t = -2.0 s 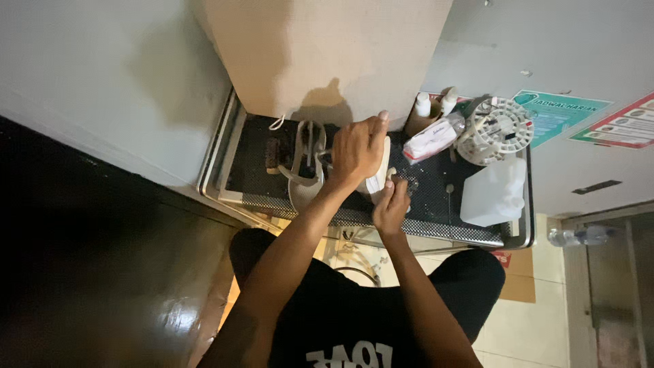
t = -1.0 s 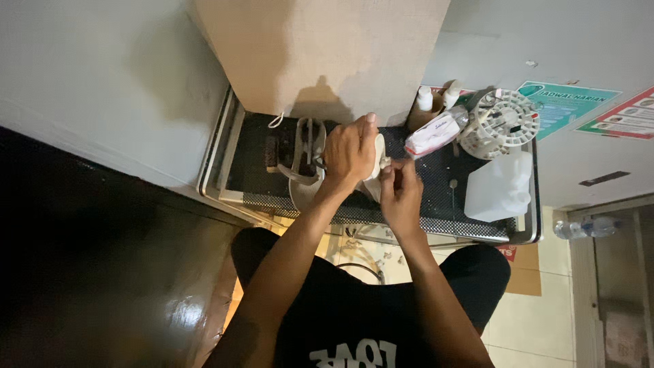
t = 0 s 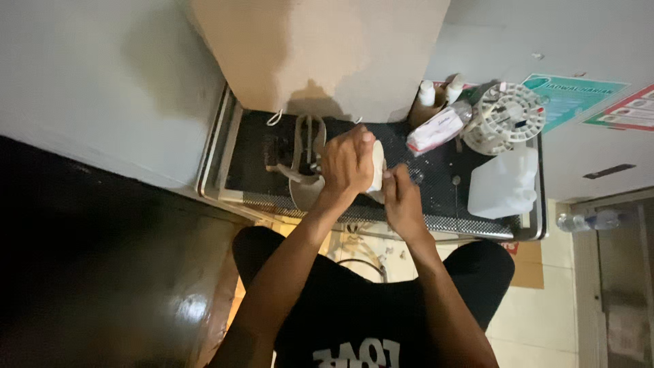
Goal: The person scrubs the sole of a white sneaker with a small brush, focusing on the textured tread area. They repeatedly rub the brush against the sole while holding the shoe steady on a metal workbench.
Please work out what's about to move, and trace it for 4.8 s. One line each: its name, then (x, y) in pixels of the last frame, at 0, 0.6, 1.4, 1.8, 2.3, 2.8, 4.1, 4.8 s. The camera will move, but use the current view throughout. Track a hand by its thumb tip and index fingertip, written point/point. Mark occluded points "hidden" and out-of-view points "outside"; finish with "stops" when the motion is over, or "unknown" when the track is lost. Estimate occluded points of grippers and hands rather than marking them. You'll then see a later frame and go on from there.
white-soled shoe: (372, 168) (367, 164) (387, 177) (372, 166) (365, 167) (363, 181) (382, 180) (402, 169)
small crumpled cleaning wad: (386, 172) (381, 175) (403, 160) (384, 186) (380, 167) (377, 174) (398, 140) (362, 205)
left hand: (367, 133)/(369, 146) (355, 118)/(367, 132) (402, 118)/(387, 138) (364, 118)/(364, 134) (359, 127)/(353, 143) (365, 166)/(364, 158) (390, 214)/(357, 173) (388, 217)/(363, 184)
right hand: (391, 173)/(386, 181) (385, 179)/(381, 184) (412, 160)/(405, 166) (389, 186)/(386, 191) (377, 175)/(377, 179) (382, 185)/(382, 183) (399, 159)/(397, 156) (361, 217)/(370, 221)

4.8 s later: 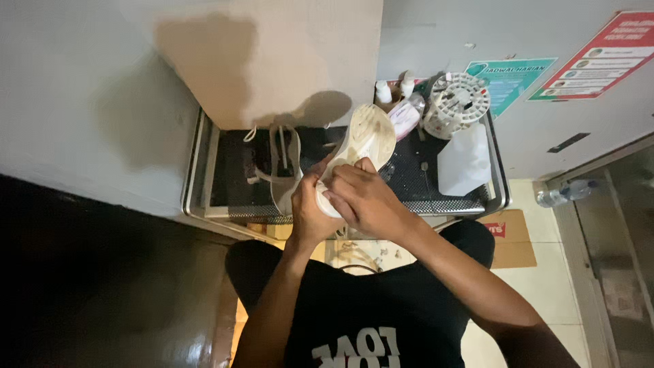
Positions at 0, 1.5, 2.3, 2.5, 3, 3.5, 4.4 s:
white-soled shoe: (360, 151) (357, 148) (361, 166) (365, 167) (352, 160) (347, 165) (345, 162)
small crumpled cleaning wad: (327, 186) (333, 181) (344, 191) (355, 173) (345, 182) (358, 156) (347, 170)
left hand: (356, 197)/(327, 169) (351, 188)/(331, 162) (363, 208)/(342, 176) (365, 215)/(343, 181) (353, 199)/(331, 174) (361, 207)/(326, 179) (351, 200)/(324, 169)
right hand: (327, 196)/(337, 199) (336, 188)/(340, 191) (344, 204)/(356, 212) (354, 182)/(359, 191) (345, 195)/(351, 203) (361, 166)/(359, 174) (352, 184)/(352, 186)

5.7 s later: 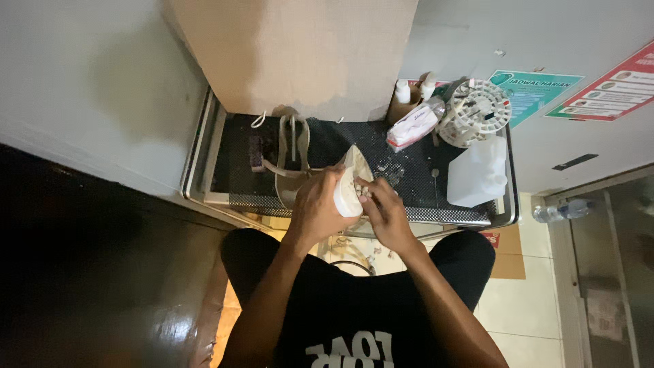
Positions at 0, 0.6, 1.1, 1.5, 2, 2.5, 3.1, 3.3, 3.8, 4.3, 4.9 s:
white-soled shoe: (350, 182) (357, 173) (359, 169) (355, 168) (360, 165) (354, 162) (346, 148) (337, 146) (324, 153) (332, 153) (333, 155)
small crumpled cleaning wad: (363, 190) (376, 163) (373, 174) (377, 140) (373, 149) (370, 157) (360, 143) (344, 146) (334, 126) (348, 142) (346, 133)
left hand: (358, 211)/(344, 172) (384, 144)/(367, 146) (382, 130)/(370, 143) (374, 125)/(362, 138) (380, 128)/(367, 142) (370, 123)/(363, 134) (351, 118)/(354, 127) (337, 116)/(345, 121) (323, 121)/(330, 125) (329, 125)/(338, 128) (328, 127)/(335, 128)
right hand: (361, 198)/(355, 186) (376, 166)/(373, 172) (369, 173)/(370, 179) (379, 139)/(375, 150) (369, 178)/(363, 185) (372, 156)/(369, 156) (361, 143)/(359, 150) (344, 144)/(344, 152) (336, 125)/(334, 133) (351, 140)/(348, 150) (344, 130)/(344, 138)

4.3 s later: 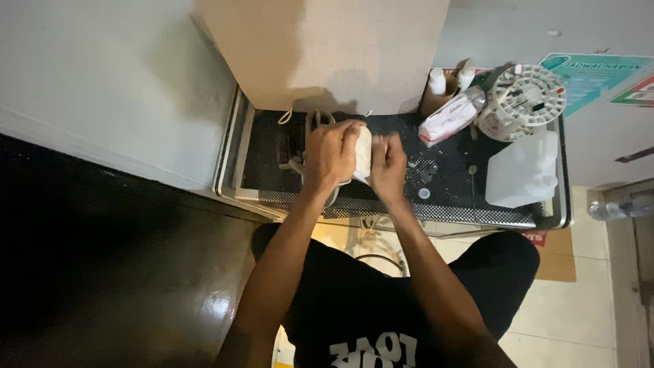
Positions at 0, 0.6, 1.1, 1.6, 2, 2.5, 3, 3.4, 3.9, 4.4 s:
white-soled shoe: (360, 154) (361, 156) (366, 154) (369, 157) (376, 155) (368, 150) (356, 145) (362, 153) stops
small crumpled cleaning wad: (377, 141) (376, 132) (382, 133) (385, 130) (394, 148) (384, 155) (372, 149) (371, 119) (383, 150) (380, 153)
left hand: (356, 126)/(367, 127) (355, 127)/(364, 127) (365, 123)/(374, 123) (367, 126)/(374, 126) (376, 123)/(376, 128) (363, 117)/(367, 119) (351, 114)/(358, 112) (360, 120)/(369, 118) stops
right hand: (381, 139)/(377, 149) (374, 129)/(373, 137) (381, 126)/(380, 135) (384, 125)/(382, 135) (398, 147)/(395, 155) (386, 155)/(384, 165) (373, 161)/(371, 167) (373, 120)/(374, 120) (387, 153)/(389, 149) (383, 153)/(377, 149)

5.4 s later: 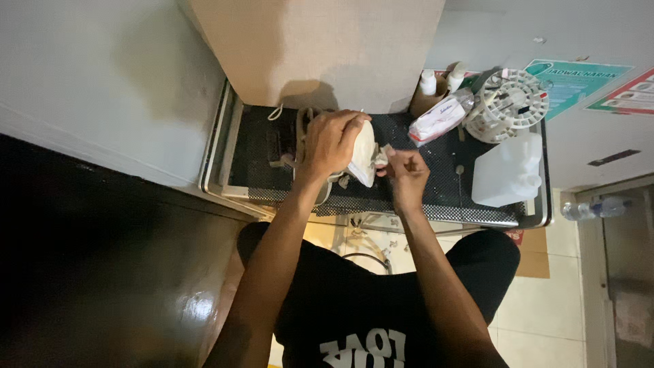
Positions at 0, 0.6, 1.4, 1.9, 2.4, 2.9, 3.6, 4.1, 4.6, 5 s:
small crumpled cleaning wad: (382, 156) (368, 138) (365, 129) (363, 129) (354, 115) hidden hidden (374, 128) (378, 124) (368, 119)
left hand: (362, 117)/(370, 119) (364, 118)/(372, 121) (357, 109)/(353, 127) (355, 92)/(353, 122) (342, 106)/(344, 131) (356, 80)/(360, 100) (382, 93)/(372, 118) (371, 106)/(373, 110) (377, 105)/(376, 110) (356, 98)/(361, 114)
right hand: (390, 150)/(392, 156) (369, 146)/(368, 153) (362, 140)/(361, 143) (361, 142)/(358, 139) (353, 111)/(352, 115) (403, 178)/(398, 175) (350, 200)/(346, 195) (375, 141)/(379, 141) (380, 133)/(366, 116) (371, 130)/(359, 116)

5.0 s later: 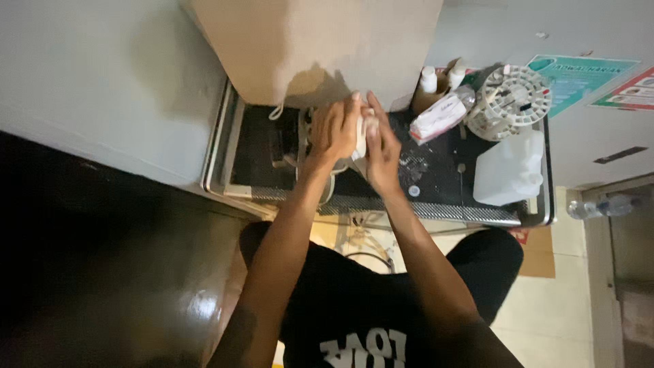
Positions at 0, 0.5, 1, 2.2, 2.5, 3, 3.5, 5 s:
white-soled shoe: (359, 143) (359, 142) (362, 144) (364, 142) (368, 142) (370, 140) (380, 144) (379, 145)
small crumpled cleaning wad: (368, 114) (370, 115) (370, 123) (371, 126) (379, 106) (410, 133) (420, 144) hidden
left hand: (355, 94)/(361, 110) (360, 102)/(363, 97) (362, 104)/(363, 84) (365, 102)/(366, 87) (368, 98)/(365, 111) (371, 91)/(371, 99) (391, 88)/(378, 109) (385, 96)/(397, 98)
right hand: (370, 126)/(359, 111) (368, 123)/(362, 106) (369, 127)/(365, 107) (367, 132)/(358, 123) (373, 109)/(368, 100) (380, 135)/(369, 117) (428, 137)/(423, 134) (395, 143)/(393, 121)

